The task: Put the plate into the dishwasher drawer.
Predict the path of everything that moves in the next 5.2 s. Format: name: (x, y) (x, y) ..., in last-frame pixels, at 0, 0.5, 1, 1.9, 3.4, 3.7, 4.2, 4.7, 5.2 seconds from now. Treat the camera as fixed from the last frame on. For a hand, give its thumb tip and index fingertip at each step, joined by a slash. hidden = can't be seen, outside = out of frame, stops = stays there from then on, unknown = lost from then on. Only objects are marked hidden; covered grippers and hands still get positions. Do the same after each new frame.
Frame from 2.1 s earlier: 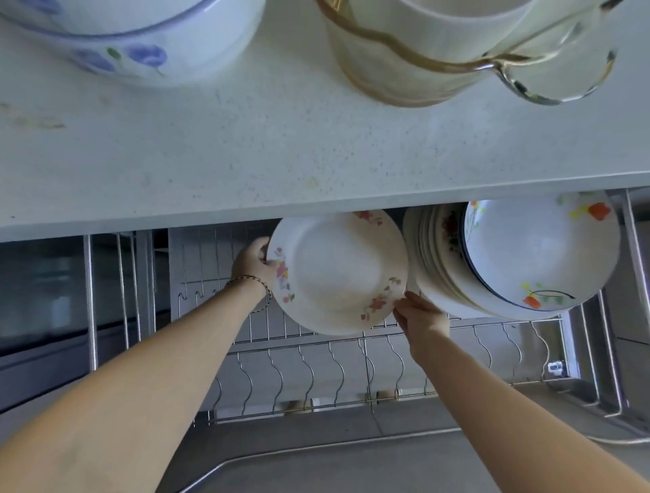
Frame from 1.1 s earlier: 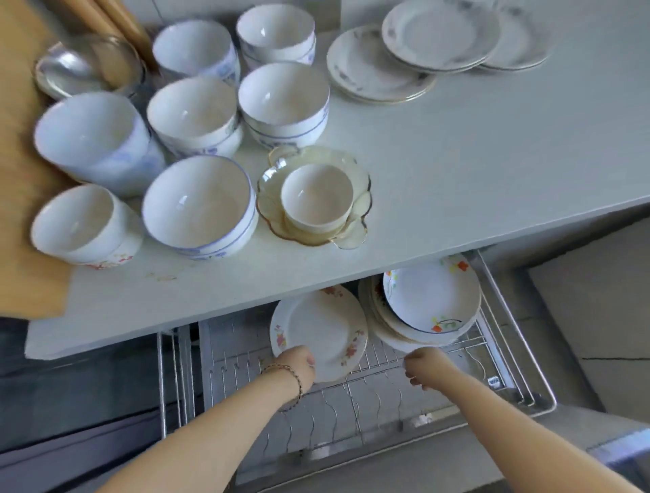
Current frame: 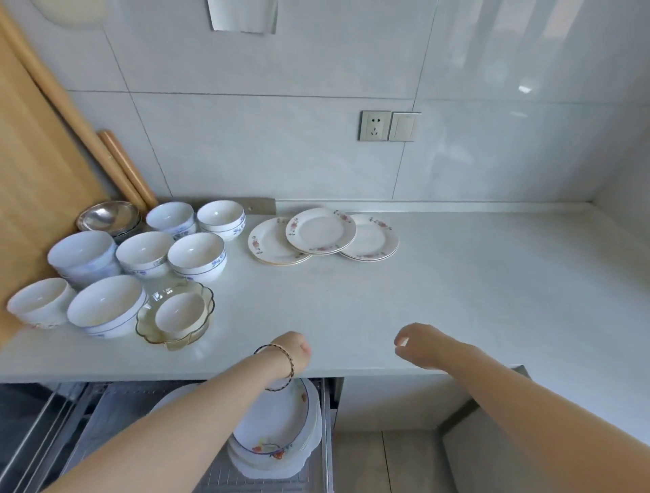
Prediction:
white floral plates: (321, 231) (321, 231) (322, 234) (279, 306) (152, 453) (174, 434) (181, 428) stops
left hand: (301, 350)/(308, 355) (301, 267)/(296, 261) (291, 251)/(292, 249) (232, 346)/(228, 324) (101, 469)/(113, 447) (127, 445)/(138, 423) (137, 430)/(147, 414) (142, 442)/(153, 425) (147, 447)/(151, 429)
right hand: (400, 344)/(395, 342) (370, 253)/(368, 251) (348, 229)/(350, 231) (318, 302)/(314, 294) (185, 477)/(192, 466) (197, 465)/(203, 453) (202, 461)/(218, 450) (204, 465)/(200, 464) (210, 462)/(204, 467)

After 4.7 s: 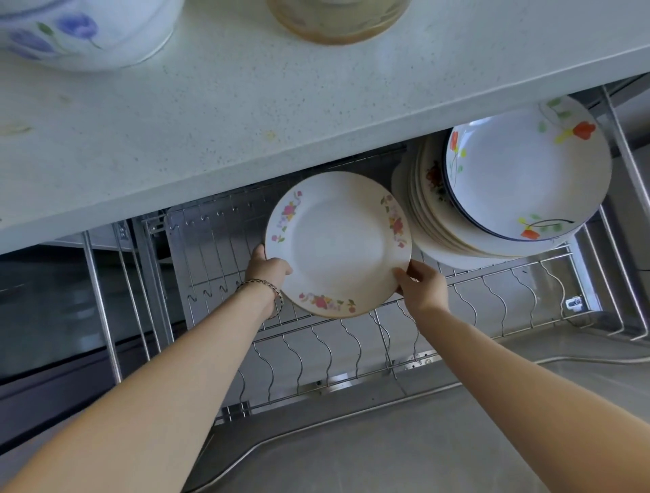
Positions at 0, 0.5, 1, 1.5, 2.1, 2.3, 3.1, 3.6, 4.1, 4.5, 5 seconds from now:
left hand: (285, 273)/(279, 249) (296, 277)/(284, 255) (287, 284)/(274, 268) (527, 240)/(527, 245) unknown
right hand: (396, 274)/(388, 274) (404, 269)/(402, 277) (414, 272)/(419, 268) outside unknown

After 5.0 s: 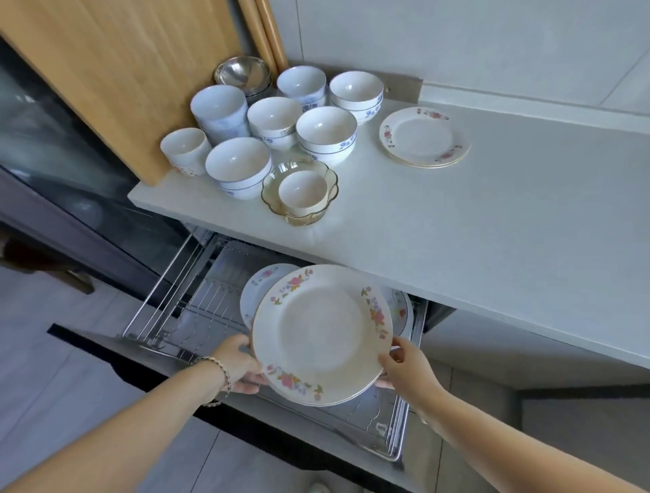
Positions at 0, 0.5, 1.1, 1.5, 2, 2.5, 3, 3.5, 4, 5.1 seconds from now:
white floral plates: (322, 334) (266, 317) (269, 304) (275, 297) (277, 296) (281, 298) (277, 296) (271, 284) stops
left hand: (260, 372)/(262, 345) (216, 334)/(223, 317) (229, 317)/(235, 308) (238, 311)/(241, 303) (239, 303)/(241, 296) (244, 311)/(254, 295) (236, 310)/(249, 304) (278, 309)/(288, 310) (421, 322)/(445, 325) (396, 180)/(389, 178)
right hand: (382, 352)/(375, 342) (306, 346)/(306, 342) (297, 331)/(300, 327) (302, 332)/(303, 320) (298, 335)/(309, 321) (298, 339)/(313, 325) (294, 339)/(300, 334) (356, 360)/(365, 360) (585, 374)/(570, 370) (481, 158)/(481, 158)

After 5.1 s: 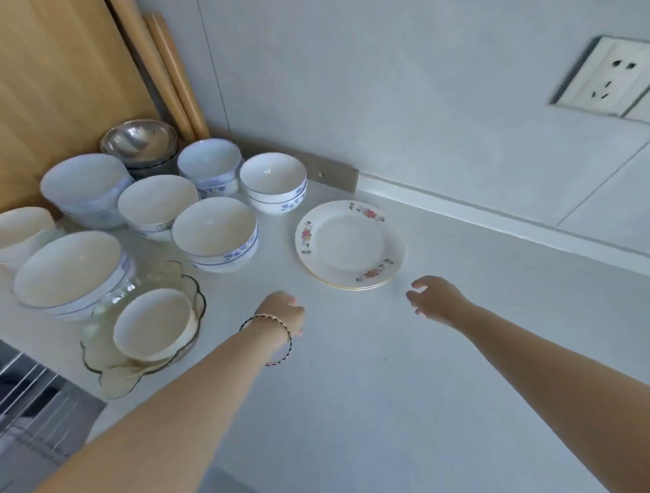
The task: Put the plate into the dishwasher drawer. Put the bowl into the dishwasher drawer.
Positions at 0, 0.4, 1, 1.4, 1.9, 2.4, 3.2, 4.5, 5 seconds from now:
white floral plates: (349, 244) (348, 246) (333, 298) outside outside outside (126, 448) (145, 438) (146, 435)
left hand: (294, 315)/(293, 303) (320, 280)/(324, 273) (293, 343)/(281, 331) outside outside outside (73, 457)/(85, 444) (119, 397)/(130, 409) (127, 389)/(135, 400)
right hand: (408, 293)/(412, 286) (403, 258)/(396, 262) (397, 318)/(390, 319) outside outside outside outside outside/(159, 490) outside/(155, 492)

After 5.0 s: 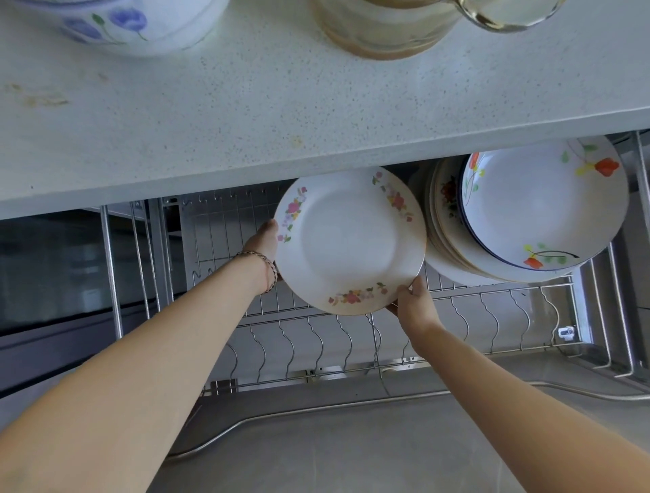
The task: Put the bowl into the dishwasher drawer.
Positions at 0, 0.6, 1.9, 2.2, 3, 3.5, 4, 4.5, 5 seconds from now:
white floral plates: (349, 240) (330, 245) stops
scalloped glass dish with small white bowl: (401, 22) (401, 22) (412, 299) (236, 381) (219, 238) stops
left hand: (273, 222)/(287, 231) (295, 242)/(303, 232) outside/(270, 403) (115, 492)/(141, 411) (114, 299)/(102, 273) (119, 304)/(127, 281) (120, 306)/(128, 285) (119, 321)/(118, 292) outside
right hand: (400, 294)/(391, 281) (432, 284)/(422, 288) (619, 460)/(562, 412) outside/(240, 443) (230, 271)/(235, 257) (232, 263)/(240, 244) (241, 253)/(258, 238) (258, 269)/(237, 280) (167, 126)/(129, 152)

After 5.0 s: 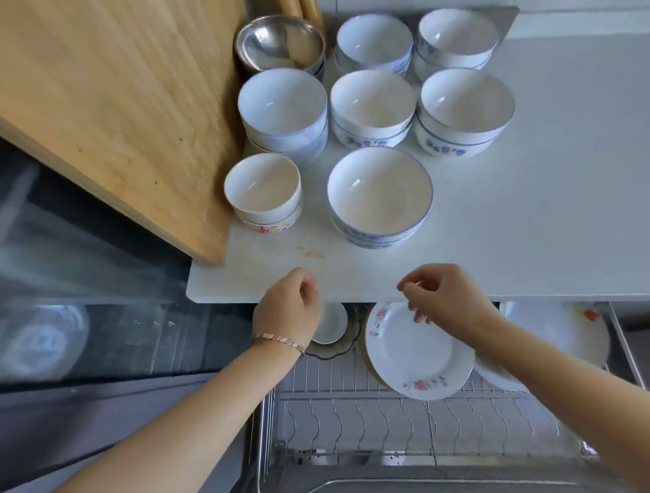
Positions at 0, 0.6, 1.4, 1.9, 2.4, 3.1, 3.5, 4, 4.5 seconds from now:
stack of large blue-rimmed bowls: (379, 196) (387, 223) (580, 456) (574, 437) (588, 437) (602, 441) (603, 430) (603, 430) hidden
stack of small white bowls with red pattern: (264, 192) (264, 192) (264, 192) (264, 192) (264, 192) (264, 192) (264, 192) (264, 192) (283, 204)
left hand: (305, 281)/(313, 281) (349, 232)/(332, 219) (534, 451)/(522, 417) (543, 437)/(527, 411) (554, 438)/(533, 413) (564, 441)/(541, 414) (529, 396)/(527, 392) (277, 272)/(292, 267) (251, 262)/(256, 254)
right hand: (406, 288)/(397, 297) (420, 254)/(416, 242) (641, 472)/(606, 443) (623, 453)/(597, 421) (614, 407)/(580, 395) (635, 419)/(607, 407) (607, 390)/(576, 376) (378, 214)/(378, 208) (303, 216)/(298, 214)

